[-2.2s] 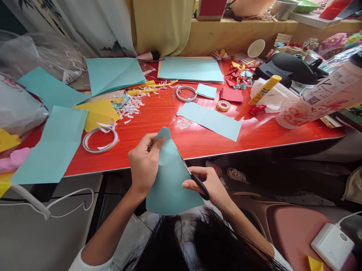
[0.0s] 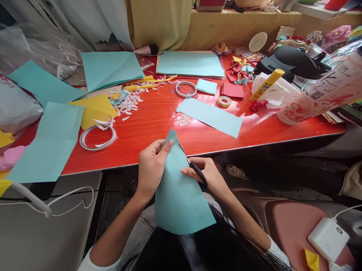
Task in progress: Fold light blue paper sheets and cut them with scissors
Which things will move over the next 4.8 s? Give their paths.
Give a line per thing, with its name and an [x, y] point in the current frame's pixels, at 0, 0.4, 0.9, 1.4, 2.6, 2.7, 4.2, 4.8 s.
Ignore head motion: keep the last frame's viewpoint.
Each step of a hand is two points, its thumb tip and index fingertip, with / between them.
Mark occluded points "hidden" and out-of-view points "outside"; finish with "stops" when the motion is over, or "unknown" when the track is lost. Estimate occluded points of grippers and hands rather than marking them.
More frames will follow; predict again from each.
black-handled scissors: [192, 166] [192, 165] [193, 164] [195, 162] [200, 122] [201, 118] stops
folded light blue paper triangle: [179, 191] [181, 193] [184, 198] [185, 201] [158, 154] [159, 150] [95, 49] [110, 68]
left hand: [174, 142]/[173, 151] [176, 144]/[174, 153] [178, 146]/[179, 154] [180, 148]/[181, 153] [154, 104]/[158, 111] [153, 97]/[159, 104] [76, 33]/[62, 17] [113, 74]/[108, 67]
right hand: [178, 174]/[176, 170] [178, 173]/[176, 167] [178, 172]/[178, 168] [180, 169]/[182, 168] [196, 122]/[194, 125] [185, 127]/[184, 132] [124, 55]/[128, 56] [123, 74]/[125, 67]

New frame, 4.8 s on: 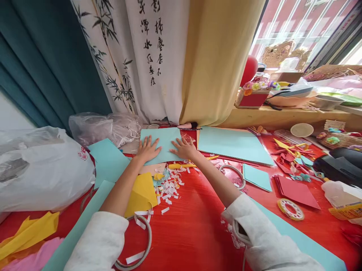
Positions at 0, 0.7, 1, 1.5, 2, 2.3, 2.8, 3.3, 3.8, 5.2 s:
black-handled scissors: [281, 258] [281, 258] outside outside outside outside outside outside outside [352, 270]
light blue paper strip: [294, 237] [294, 237] [294, 237] [294, 237] [303, 254] [296, 247] [205, 203] [149, 176] [111, 157] [115, 158]
light blue paper sheet: [233, 144] [233, 144] [233, 144] [233, 144] [233, 144] [233, 144] [233, 144] [233, 144] [233, 144] [263, 98]
right hand: [170, 149]/[172, 141] [245, 184]/[242, 187] outside/[281, 254] outside outside outside outside outside outside outside/[326, 246]

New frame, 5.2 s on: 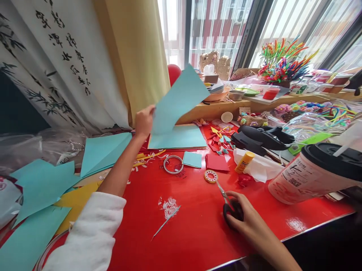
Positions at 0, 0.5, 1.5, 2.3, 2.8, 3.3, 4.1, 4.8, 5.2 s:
black-handled scissors: [230, 205] [237, 199] stops
light blue paper sheet: [178, 99] [194, 218] [162, 244] [176, 212] [172, 197] [174, 194] [173, 191] stops
left hand: [154, 110]/[157, 108] [132, 184]/[147, 184] [139, 239]/[139, 247] [171, 195]/[170, 198] [202, 242]/[209, 221] [202, 234]/[207, 213] [205, 235]/[208, 206] stops
right hand: [225, 211]/[223, 196] [225, 249]/[294, 228] outside outside/[211, 254] [235, 250]/[218, 229] [230, 252]/[220, 232] [223, 248]/[220, 224] [223, 248]/[219, 223] [223, 248]/[218, 221]

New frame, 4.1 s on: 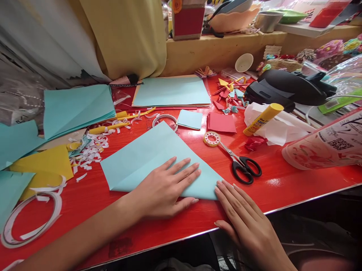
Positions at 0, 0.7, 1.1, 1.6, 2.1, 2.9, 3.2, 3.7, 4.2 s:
right hand: [216, 215]/[215, 191] [215, 215]/[214, 191] [216, 216]/[214, 189] [222, 215]/[222, 193] [231, 219]/[227, 200] [233, 219]/[223, 203] stops

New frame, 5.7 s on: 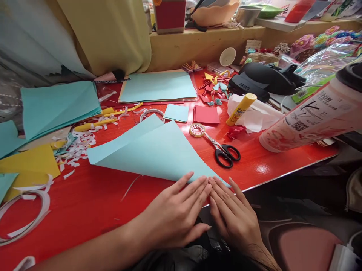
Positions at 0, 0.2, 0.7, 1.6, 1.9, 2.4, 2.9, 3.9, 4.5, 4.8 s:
light blue paper sheet: [159, 151] [157, 152] [155, 156] [150, 157] [151, 158] [155, 160] [140, 170] [95, 250] [102, 243] [99, 246]
left hand: [208, 224]/[213, 187] [204, 224]/[207, 187] [151, 211]/[154, 179] [123, 215]/[125, 183] [123, 215]/[126, 183] [122, 210]/[121, 181] [111, 222]/[111, 213] unknown
right hand: [214, 199]/[203, 187] [215, 199]/[204, 187] [216, 200]/[203, 186] [219, 202]/[205, 187] [233, 207]/[219, 189] [230, 208]/[228, 188] [178, 220]/[168, 206] [137, 253]/outside [226, 161]/[227, 150] [216, 164]/[227, 155]

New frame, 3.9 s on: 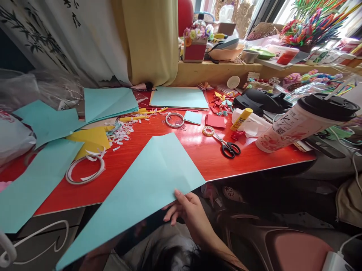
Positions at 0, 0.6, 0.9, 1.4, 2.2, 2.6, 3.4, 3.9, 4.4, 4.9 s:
black-handled scissors: [226, 146] [227, 146] [225, 148] [221, 160] [198, 231] [194, 224] [192, 225] [193, 224] [193, 222] [192, 219]
light blue paper sheet: [148, 184] [147, 188] [144, 190] [138, 186] [148, 186] [151, 187] [150, 186] [151, 190] [153, 190] [155, 192]
right hand: [176, 187]/[167, 208] [231, 149]/[231, 144] [223, 153]/[231, 149] [220, 167]/[214, 152] [189, 248]/[185, 231] [178, 233]/[177, 225] [176, 231]/[184, 232] [176, 231]/[183, 230] [175, 227]/[183, 228] [175, 224]/[182, 226]

